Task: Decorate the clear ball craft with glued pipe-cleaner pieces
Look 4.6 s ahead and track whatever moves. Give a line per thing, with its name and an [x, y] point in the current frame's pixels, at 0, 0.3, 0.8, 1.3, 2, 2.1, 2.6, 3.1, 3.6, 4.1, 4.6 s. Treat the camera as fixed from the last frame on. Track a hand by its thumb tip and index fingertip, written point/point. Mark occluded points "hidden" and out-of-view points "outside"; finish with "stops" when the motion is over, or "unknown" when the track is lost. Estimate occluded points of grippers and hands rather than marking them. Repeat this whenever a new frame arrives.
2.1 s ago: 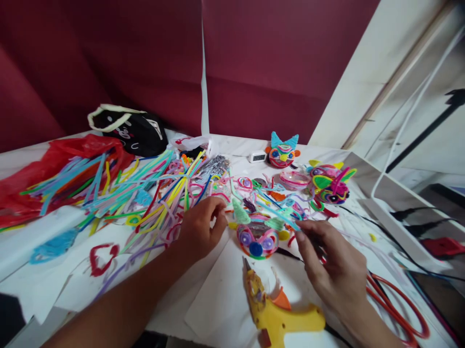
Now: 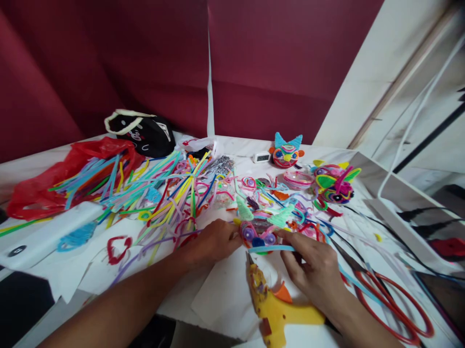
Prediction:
light blue pipe cleaner: [290, 248] [292, 246] [300, 248] [304, 249] [287, 245] [286, 243] stops
left hand: [240, 238]/[236, 249] [243, 239]/[241, 250] [251, 242]/[252, 243] [251, 243]/[247, 253] [253, 245]/[254, 240] [253, 244]/[253, 237] [253, 247]/[253, 237] [254, 251]/[252, 237] [254, 252]/[253, 238] [257, 255]/[254, 230] [259, 253]/[256, 222]
right hand: [288, 245]/[274, 236] [288, 241]/[277, 234] [295, 241]/[282, 235] [297, 239]/[285, 234] [279, 256]/[277, 225] [279, 255]/[277, 225] [279, 254]/[275, 226] [281, 251]/[275, 226] [282, 248]/[276, 226] stops

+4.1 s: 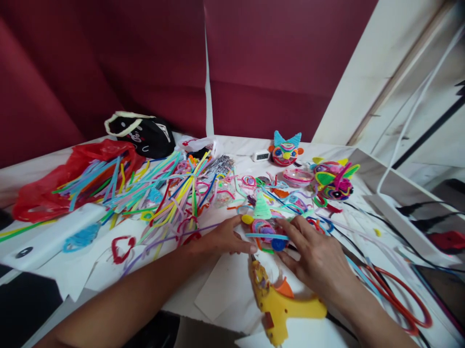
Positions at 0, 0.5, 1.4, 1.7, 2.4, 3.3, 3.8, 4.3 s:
clear ball craft with mint-green ears: [267, 231] [265, 229] [261, 227] [262, 226] [260, 225] [246, 206] [249, 217] [250, 220]
light blue pipe cleaner: [284, 237] [284, 237] [285, 239] [286, 239] [284, 237] [305, 238] [291, 220] [279, 217]
right hand: [282, 244]/[277, 222] [280, 243]/[278, 220] [276, 247]/[277, 219] [275, 247]/[278, 218] [272, 246]/[276, 217] [317, 254]/[305, 241] [309, 238]/[293, 222] [300, 234]/[284, 219]

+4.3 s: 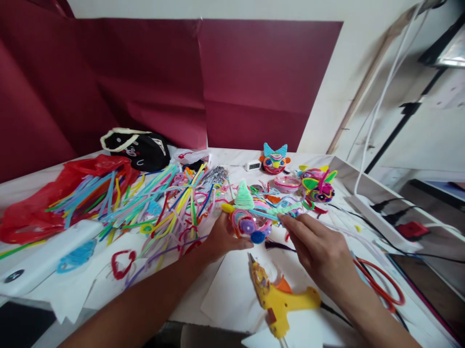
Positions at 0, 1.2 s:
light blue pipe cleaner: [275, 218] [288, 224]
right hand: [293, 231]/[278, 220] [300, 236]/[295, 230]

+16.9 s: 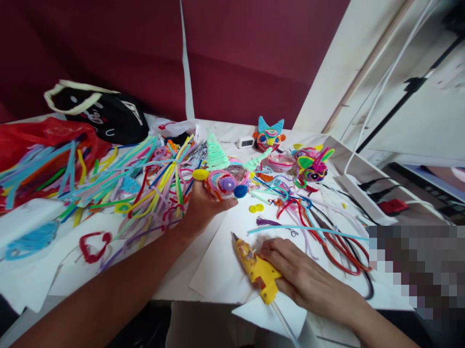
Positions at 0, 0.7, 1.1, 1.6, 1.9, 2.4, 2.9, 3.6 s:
clear ball craft with mint-green ears: hidden [231, 185] [230, 187] [231, 190] [233, 191] [239, 198] [240, 202] [242, 203]
light blue pipe cleaner: [309, 229] [316, 229] [322, 230] [260, 200] [255, 196] [260, 189] [257, 189] [255, 189]
right hand: [272, 279]/[256, 258] [258, 231]/[260, 233] [262, 223]/[261, 228] [270, 204]/[256, 201] [270, 198]/[260, 199] [273, 198]/[263, 193] [272, 199]/[259, 194] [267, 202]/[257, 193]

